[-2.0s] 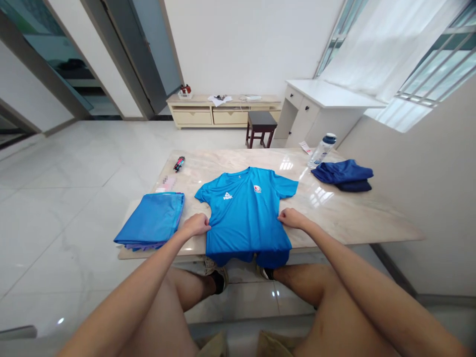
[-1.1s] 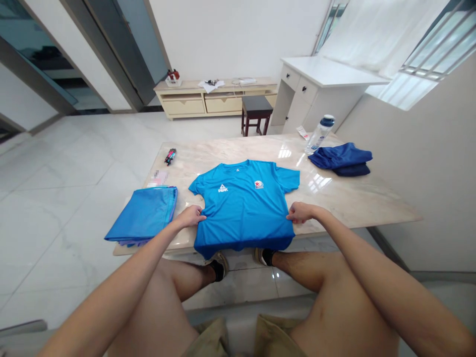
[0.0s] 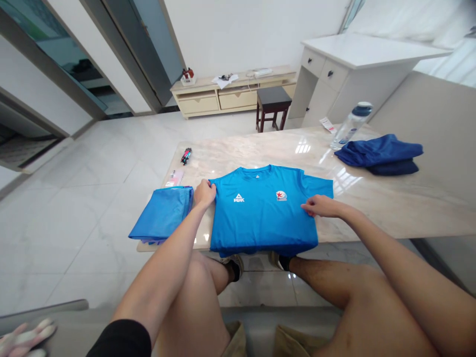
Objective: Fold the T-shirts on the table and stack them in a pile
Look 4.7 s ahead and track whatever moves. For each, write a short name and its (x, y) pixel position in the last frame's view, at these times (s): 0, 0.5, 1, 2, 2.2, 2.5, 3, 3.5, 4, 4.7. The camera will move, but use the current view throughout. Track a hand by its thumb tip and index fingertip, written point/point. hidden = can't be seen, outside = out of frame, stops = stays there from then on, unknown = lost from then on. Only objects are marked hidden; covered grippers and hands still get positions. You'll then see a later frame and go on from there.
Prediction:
bright blue T-shirt with white logos: (263, 209) (265, 210) (267, 209) (259, 212) (260, 213) (259, 214) (261, 211) (259, 211) (253, 213) (252, 216)
left hand: (215, 186)/(214, 186) (232, 194)/(225, 191) (242, 192)/(239, 190) (190, 185)/(192, 182) (188, 190)/(189, 187) (186, 194)/(186, 193) (230, 185)/(229, 182) (221, 193)/(221, 191) (215, 194)/(212, 190) (224, 184)/(218, 181)

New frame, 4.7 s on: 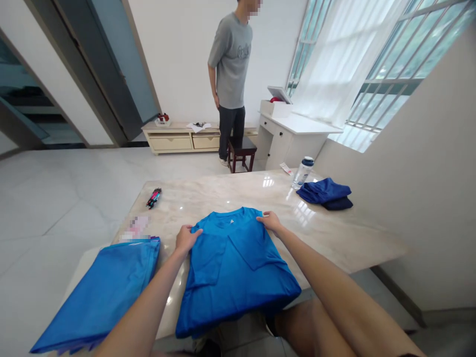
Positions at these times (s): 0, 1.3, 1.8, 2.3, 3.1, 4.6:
bright blue T-shirt with white logos: (233, 266) (233, 274) (235, 278) (235, 288) (234, 277) (228, 279)
left hand: (200, 229)/(193, 227) (203, 241)/(195, 251) (193, 246)/(193, 245) (198, 271)/(188, 267) (200, 244)/(196, 246) (163, 335)/(168, 334)
right hand: (255, 217)/(259, 215) (256, 222)/(259, 227) (263, 233)/(263, 226) (268, 259)/(271, 250) (263, 233)/(264, 232) unknown

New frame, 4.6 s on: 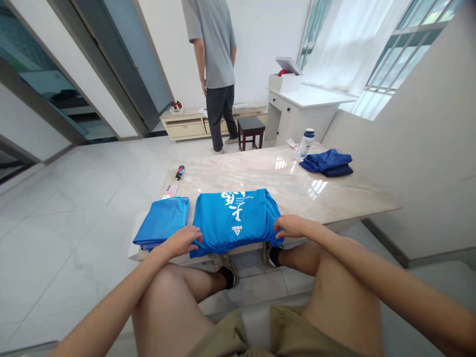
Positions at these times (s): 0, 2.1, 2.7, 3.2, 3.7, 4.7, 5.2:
bright blue T-shirt with white logos: (237, 220) (239, 221) (239, 221) (244, 218) (241, 219) (227, 223) (225, 224)
left hand: (197, 245)/(200, 245) (216, 218)/(214, 223) (207, 204)/(203, 207) (233, 201)/(233, 201) (288, 208)/(273, 207) (225, 211)/(225, 210) (220, 211)/(215, 213)

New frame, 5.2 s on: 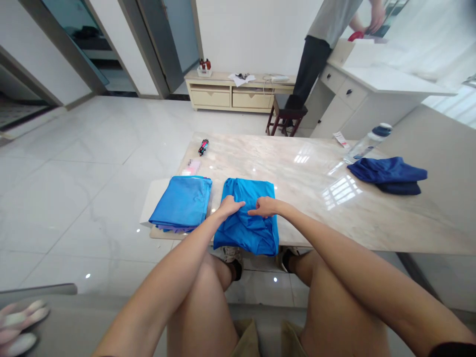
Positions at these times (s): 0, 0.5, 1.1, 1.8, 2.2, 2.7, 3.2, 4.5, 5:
bright blue T-shirt with white logos: (248, 218) (243, 217) (244, 218) (247, 221) (281, 191) (290, 191) (265, 215) (229, 244) (173, 207)
left hand: (244, 203)/(237, 202) (230, 204)/(229, 200) (226, 209)/(219, 199) (237, 215)/(230, 212) (261, 180)/(256, 181) (265, 169)/(253, 180) (243, 191)/(237, 190) (209, 253)/(196, 236) (159, 230)/(145, 222)
right hand: (246, 214)/(258, 215) (233, 221)/(237, 225) (269, 205)/(269, 206) (256, 214)/(264, 213) (313, 184)/(306, 185) (330, 169)/(324, 174) (299, 192)/(299, 191) (240, 215)/(242, 215) (188, 174)/(184, 168)

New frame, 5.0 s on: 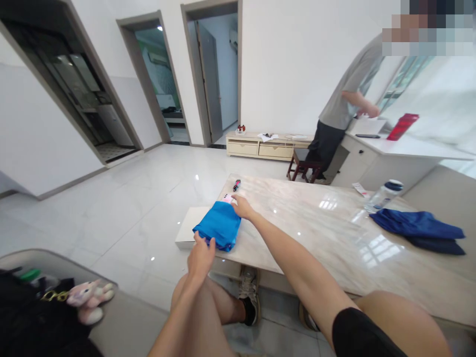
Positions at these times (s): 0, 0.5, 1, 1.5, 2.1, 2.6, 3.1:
left hand: (213, 236)/(204, 229) (247, 280)/(244, 260) (318, 300)/(312, 275) (310, 346)/(323, 319) (297, 292)/(302, 272) unknown
right hand: (234, 201)/(231, 196) (307, 237)/(299, 235) outside/(420, 343) outside (317, 307)/(325, 279) (334, 297)/(326, 273) (346, 303)/(335, 278)

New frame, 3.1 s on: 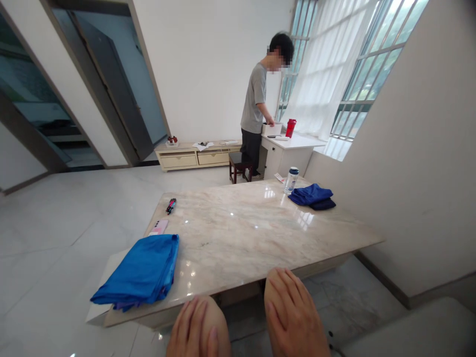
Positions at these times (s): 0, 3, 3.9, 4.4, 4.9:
bright blue T-shirt with white logos: (141, 268) (251, 231) (240, 247) (250, 212) (243, 238)
left hand: (205, 326)/(209, 299) (236, 211)/(238, 215) (194, 243)/(195, 244) (191, 227)/(194, 226) (204, 242)/(201, 242)

